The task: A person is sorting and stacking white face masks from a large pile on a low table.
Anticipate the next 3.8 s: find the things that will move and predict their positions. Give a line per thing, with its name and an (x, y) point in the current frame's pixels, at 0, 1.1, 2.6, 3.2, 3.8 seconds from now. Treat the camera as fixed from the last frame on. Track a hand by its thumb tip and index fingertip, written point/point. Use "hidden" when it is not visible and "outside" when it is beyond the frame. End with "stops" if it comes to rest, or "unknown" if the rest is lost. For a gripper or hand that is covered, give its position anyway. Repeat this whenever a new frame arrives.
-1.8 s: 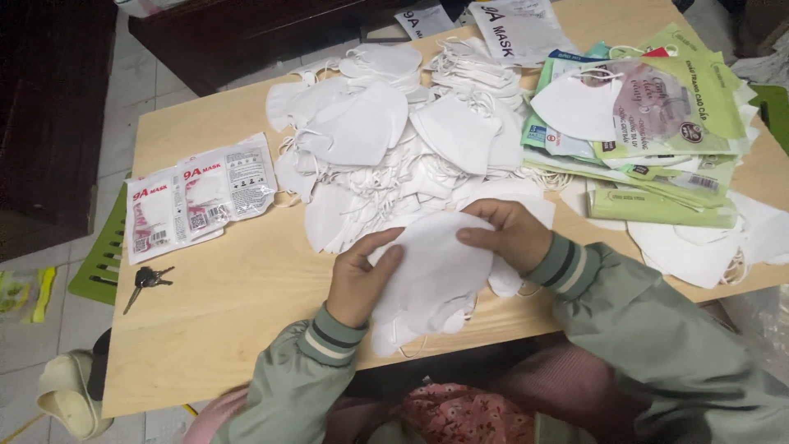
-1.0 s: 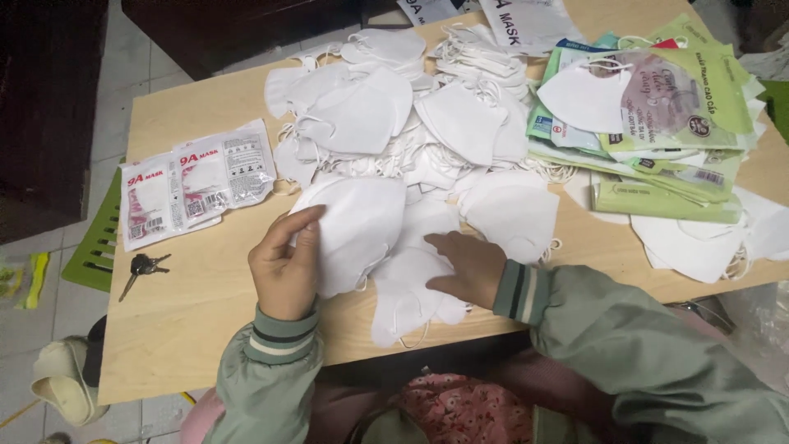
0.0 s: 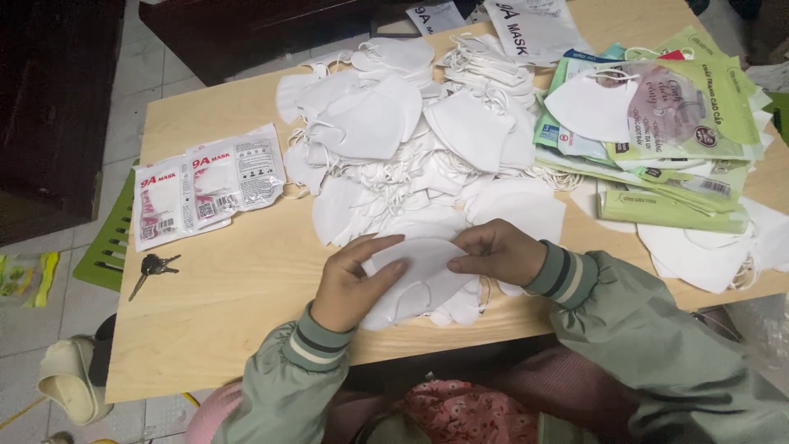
stack of white face masks: (401, 274) (367, 250) (366, 256) (354, 251) (388, 259)
white face mask: (415, 279) (370, 255) (367, 258) (353, 254) hidden
white face mask: hidden (438, 258) (437, 257) (442, 232) (399, 254)
left hand: (402, 269)/(400, 241) (339, 240)/(347, 229) (336, 240)/(339, 225) (320, 233)/(321, 217) (348, 236)/(352, 222)
right hand: (455, 268)/(448, 262) (454, 260)/(441, 210) (443, 243)/(445, 205) (477, 207)/(477, 196) (440, 228)/(442, 227)

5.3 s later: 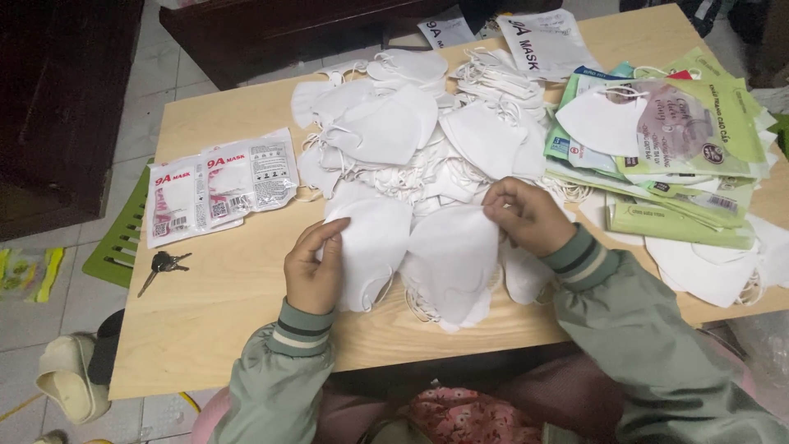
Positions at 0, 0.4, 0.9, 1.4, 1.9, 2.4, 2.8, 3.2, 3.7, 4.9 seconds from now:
stack of white face masks: (370, 252) (370, 252) (380, 263) (385, 267) (367, 259) (369, 259) (372, 260) (387, 262) (431, 248) (456, 239)
white face mask: (452, 261) (454, 267) (432, 263) (387, 268) (370, 262) (370, 262) (373, 263) (388, 265) (432, 251) hidden
small pile of white face masks: (444, 286) (444, 286) (444, 286) (444, 286) (444, 286) (437, 281) (498, 248) (533, 233) (549, 239) (549, 239)
white face mask: hidden hidden hidden hidden hidden hidden hidden hidden (542, 214) (531, 232)
left hand: (335, 235)/(347, 221) (330, 234)/(342, 217) (375, 245)/(371, 225) (365, 240)/(364, 232) (336, 232)/(336, 224) (337, 232)/(336, 226) (338, 233)/(338, 227) (353, 237)/(353, 230) (389, 224)/(389, 216) (429, 224)/(430, 216)
right hand: (491, 211)/(488, 202) (493, 214)/(487, 208) (476, 222)/(472, 214) (462, 227)/(457, 221) (449, 261)/(455, 209) (441, 276)/(449, 220) (519, 240)/(520, 193) (543, 215)/(558, 171) (570, 187)/(571, 179) (540, 203)/(550, 175)

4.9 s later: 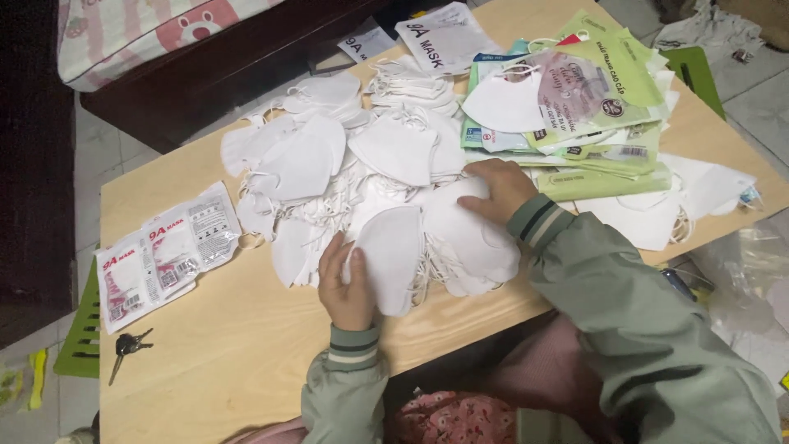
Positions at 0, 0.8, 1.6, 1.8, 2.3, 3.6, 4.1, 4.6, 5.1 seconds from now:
stack of white face masks: (387, 257) (339, 280) (337, 281) (336, 280) (333, 283) (356, 287) (318, 294) (297, 298) (297, 298)
white face mask: (464, 228) (390, 247) (385, 265) (385, 265) (383, 268) (378, 280) (322, 296) (301, 300) (300, 299)
left hand: (357, 250)/(356, 242) (300, 276)/(293, 261) (299, 282)/(295, 272) (298, 283)/(295, 272) (296, 284)/(292, 274) (310, 288)/(308, 273) (274, 301)/(268, 293) (255, 307)/(251, 301) (253, 307)/(250, 301)
right hand: (462, 199)/(465, 170) (402, 240)/(398, 202) (404, 243)/(408, 213) (394, 249)/(403, 220) (395, 262)/(398, 228) (414, 235)/(411, 232) (394, 249)/(399, 232) (396, 269)/(400, 241) (389, 284)/(400, 239)

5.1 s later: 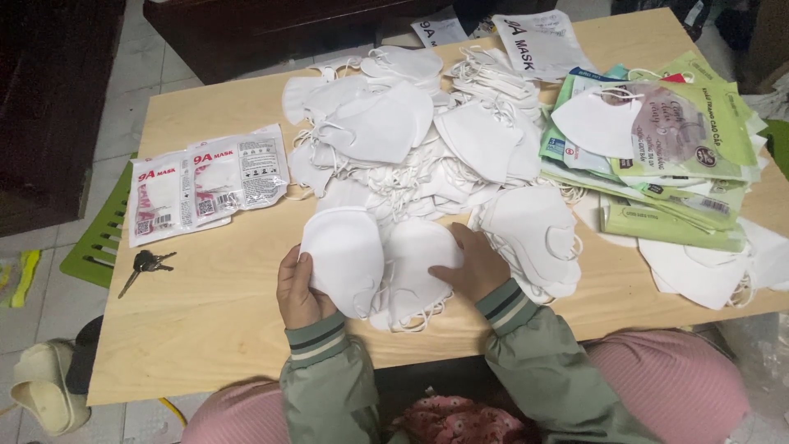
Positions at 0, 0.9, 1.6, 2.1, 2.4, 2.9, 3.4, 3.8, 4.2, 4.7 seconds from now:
stack of white face masks: (344, 259) (419, 266) (423, 271) (420, 286) (426, 286) (427, 276) (418, 271) stops
white face mask: (419, 269) (502, 234) (508, 229) (450, 261) (447, 274) (431, 273) (421, 269) (433, 264) (419, 272) (420, 271)
left hand: (301, 257)/(299, 250) (383, 253)/(376, 240) (386, 254)/(388, 246) (381, 247)/(391, 248) (381, 248)/(390, 247) (382, 259)/(391, 251) (374, 249)/(381, 253) (372, 244)/(390, 246) (385, 254)/(382, 248) (384, 254)/(377, 238)
right hand: (434, 270)/(452, 229) (514, 224)/(536, 193) (524, 214)/(532, 205) (486, 231)/(478, 214) (486, 231)/(481, 212) (457, 244)/(456, 226) (454, 263)/(458, 229) (474, 248)/(475, 220) (464, 259)/(470, 227) (482, 296)/(476, 239)

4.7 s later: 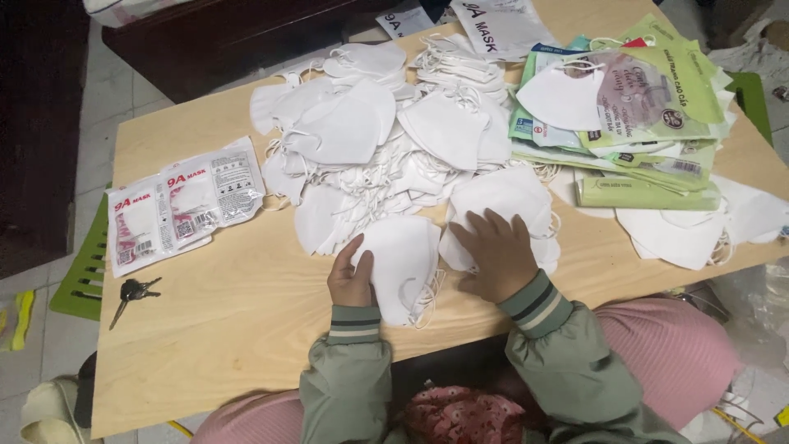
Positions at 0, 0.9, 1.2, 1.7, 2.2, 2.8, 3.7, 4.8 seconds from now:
stack of white face masks: (399, 268) (394, 274) (397, 271) (397, 267) (398, 275) (397, 266) (415, 285) (399, 274)
white face mask: (491, 215) (400, 256) (401, 266) (398, 266) hidden hidden hidden hidden
white face mask: hidden hidden (497, 211) (490, 213) (410, 251) (399, 264) (415, 283) (399, 271)
left hand: (365, 254)/(356, 239) (333, 249)/(360, 242) (362, 252)/(358, 242) (359, 254)/(354, 243) (357, 248)/(360, 242) (355, 252)/(362, 246) (368, 253)/(379, 252) (349, 251)/(361, 254)
right hand: (466, 286)/(454, 229) (403, 285)/(385, 262) (399, 330)/(389, 275) (472, 244)/(461, 219) (443, 276)/(415, 241) (420, 291)/(397, 280) (457, 242)/(454, 237) (466, 274)/(450, 232)

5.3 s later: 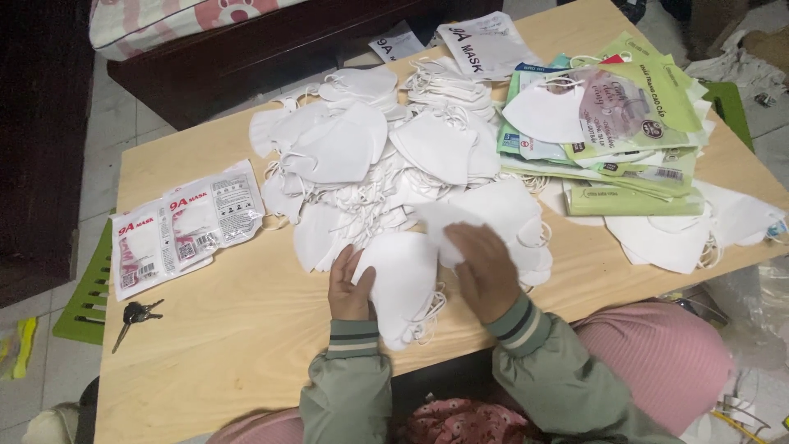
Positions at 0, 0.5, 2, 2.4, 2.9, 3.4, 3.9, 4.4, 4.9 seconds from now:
white face mask: (462, 228) (403, 281) hidden hidden hidden hidden hidden hidden hidden
white face mask: hidden hidden (502, 221) (496, 217) (493, 228) (405, 284) (349, 284) (380, 294) (405, 288)
left hand: (371, 267)/(349, 249) (359, 265)/(363, 263) (364, 266)/(361, 258) (362, 267)/(358, 260) (366, 266)/(362, 259) (376, 284)/(374, 263) (313, 281)/(286, 268) (349, 282)/(319, 264) (377, 279)/(374, 264)
right hand: (459, 264)/(447, 229) (403, 334)/(390, 302) (417, 320)/(404, 290) (488, 247)/(486, 223) (483, 239)/(482, 232) (412, 310)/(401, 293) (426, 278)/(426, 247) (468, 259)/(469, 229) (475, 271)/(464, 241)

